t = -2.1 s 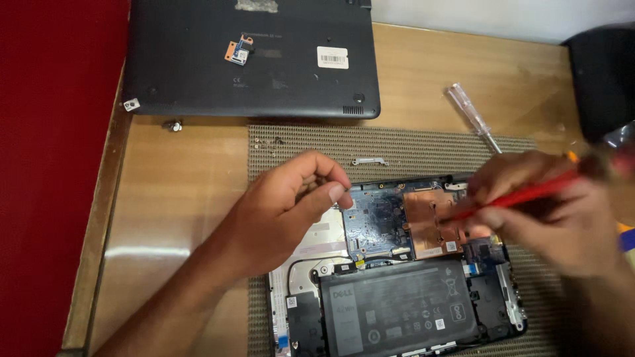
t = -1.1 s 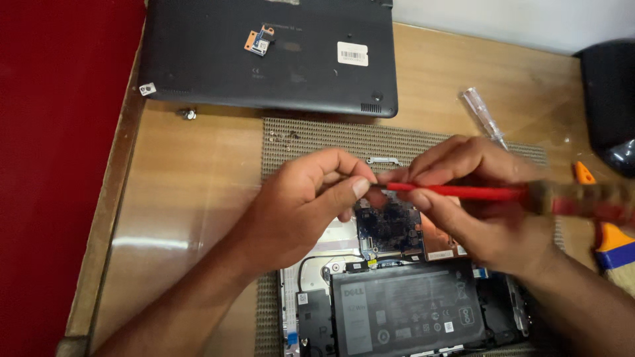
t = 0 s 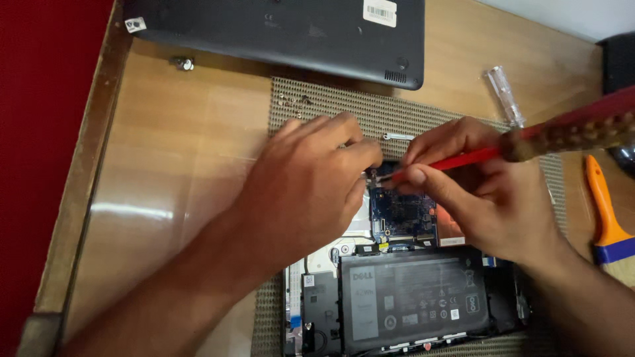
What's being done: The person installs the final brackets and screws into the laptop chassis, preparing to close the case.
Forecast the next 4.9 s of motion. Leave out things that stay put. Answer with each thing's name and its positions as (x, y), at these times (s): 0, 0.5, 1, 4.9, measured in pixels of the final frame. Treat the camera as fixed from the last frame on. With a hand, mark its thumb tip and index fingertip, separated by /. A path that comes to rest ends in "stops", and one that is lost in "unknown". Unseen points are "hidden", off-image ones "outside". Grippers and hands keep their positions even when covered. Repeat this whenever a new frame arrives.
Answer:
red screwdriver: (506, 149) (476, 156) (466, 168) (433, 142)
left hand: (354, 175)/(367, 171) (360, 173)/(352, 188) (359, 180)/(353, 188) (360, 172)/(369, 167)
right hand: (411, 175)/(418, 167) (394, 177)/(397, 171) (386, 187)/(388, 175) (472, 138)/(442, 131)

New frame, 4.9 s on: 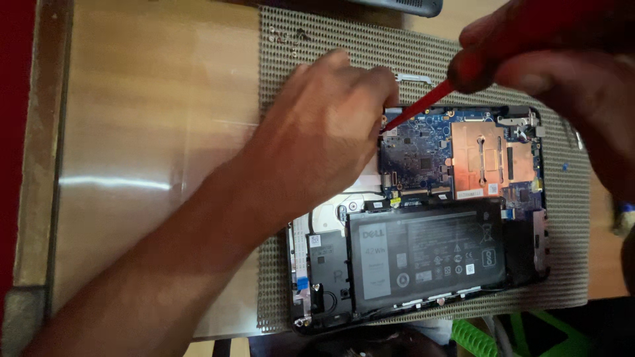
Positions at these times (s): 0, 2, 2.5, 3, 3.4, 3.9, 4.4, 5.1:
red screwdriver: (461, 75) hidden hidden (560, 102) (551, 155) (554, 141) (550, 139) (577, 125)
left hand: (371, 121)/(381, 114) (386, 114)/(389, 132) (349, 107)/(371, 124) (380, 116)/(399, 113) (397, 117)/(409, 117) (395, 109)/(422, 109) (401, 115)/(410, 121) (396, 118)/(408, 129)

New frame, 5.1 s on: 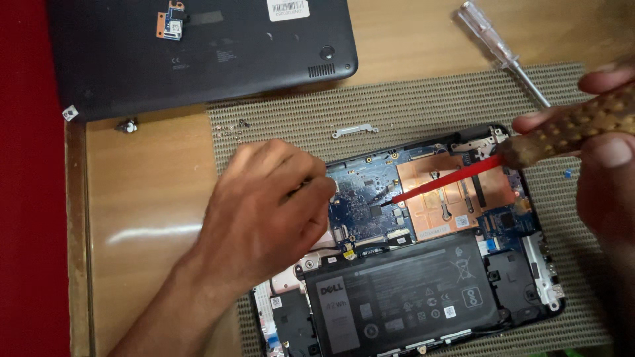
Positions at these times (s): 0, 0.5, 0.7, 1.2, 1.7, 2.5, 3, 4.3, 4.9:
red screwdriver: (504, 156) (503, 154) (507, 147) (517, 134) (512, 71) (475, 113) (468, 107) stops
small metal bracket: hidden hidden hidden hidden hidden (314, 185) (298, 168) (188, 132) (233, 139)
left hand: (316, 186)/(323, 197) (306, 179)/(309, 195) (289, 182)/(301, 177) (301, 174)/(303, 192) (299, 168)/(309, 169) (301, 183)/(313, 184) (296, 156)/(307, 150) (157, 149)/(151, 171) (229, 153)/(205, 158)
right hand: (610, 133)/(597, 74) (599, 129)/(598, 78) (617, 126)/(603, 67) (617, 112)/(618, 57) (560, 71)/outside (503, 117)/(511, 87) (293, 190)/(279, 178) (205, 122)/(211, 123) (248, 149)/(255, 142)

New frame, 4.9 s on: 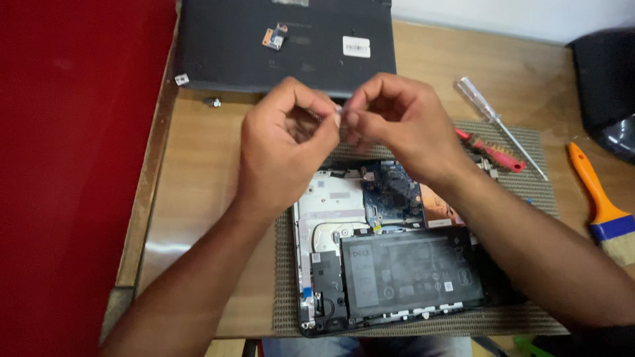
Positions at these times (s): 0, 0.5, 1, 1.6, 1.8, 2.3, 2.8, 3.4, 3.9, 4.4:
small metal bracket: (340, 111) (373, 136) (367, 172) (374, 152) (377, 155) (372, 145) hidden hidden hidden hidden
left hand: (337, 119)/(327, 117) (363, 135)/(373, 128) (349, 171)/(355, 172) (367, 155)/(372, 147) (368, 152)/(377, 149) (373, 148)/(373, 138) (362, 145)/(372, 144) (367, 168)/(364, 161) (364, 166)/(364, 166) (414, 162)/(395, 169)
right hand: (343, 122)/(349, 119) (382, 145)/(385, 135) (389, 184)/(382, 180) (386, 159)/(382, 153) (387, 161)/(384, 152) (374, 152)/(378, 144) (388, 194)/(390, 199) (390, 188)/(396, 186) (393, 178)/(392, 166) (400, 177)/(399, 170)

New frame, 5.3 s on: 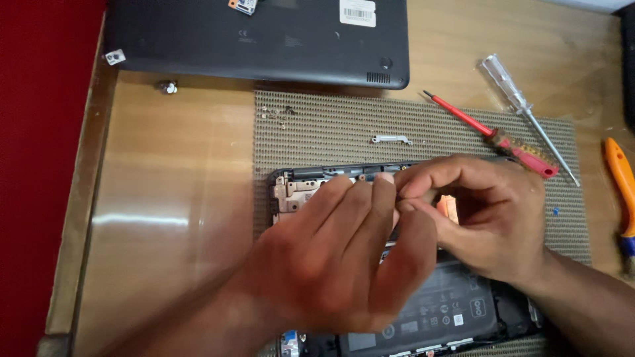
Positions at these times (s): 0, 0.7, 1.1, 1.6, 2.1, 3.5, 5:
small metal bracket: hidden (413, 188) (411, 196) (407, 206) (409, 211) (386, 189) (355, 196)
left hand: (423, 214)/(406, 221) (419, 212)/(411, 201) (412, 204)/(407, 208) (394, 198)/(393, 215) (397, 205)/(402, 218) (373, 197)/(370, 203) (333, 187)/(334, 191)
right hand: (401, 202)/(404, 196) (411, 196)/(414, 178) (413, 197)/(411, 187) (414, 209)/(450, 194) (409, 218)/(433, 197) (386, 197)/(390, 176) (359, 209)/(378, 216)

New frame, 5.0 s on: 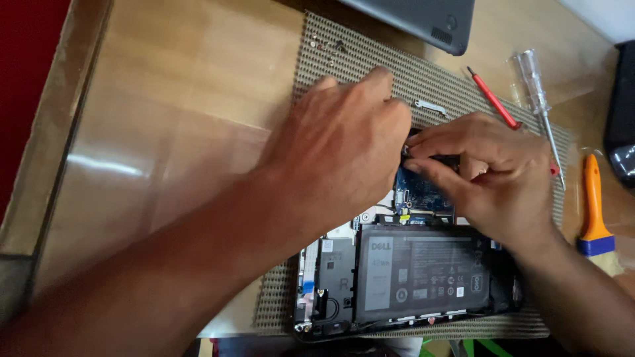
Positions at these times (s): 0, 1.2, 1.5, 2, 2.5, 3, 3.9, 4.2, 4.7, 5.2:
small metal bracket: (406, 151) hidden hidden hidden hidden hidden (422, 142) (417, 141) stops
left hand: (381, 138)/(380, 143) (395, 148)/(399, 133) (394, 160)/(402, 130) (390, 157)/(403, 131) (388, 142)/(402, 127) (395, 137)/(394, 147) (398, 139)/(404, 143) (399, 142)/(406, 136) (395, 148)/(397, 137) (399, 142)/(401, 139)
right hand: (407, 165)/(429, 175) (405, 162)/(409, 151) (400, 168)/(405, 149) (399, 169)/(402, 156) (421, 157)/(408, 156) (436, 151)/(410, 144) (445, 166)/(438, 139) (436, 162)/(423, 135) (421, 144)/(424, 133) (428, 141)/(426, 138)

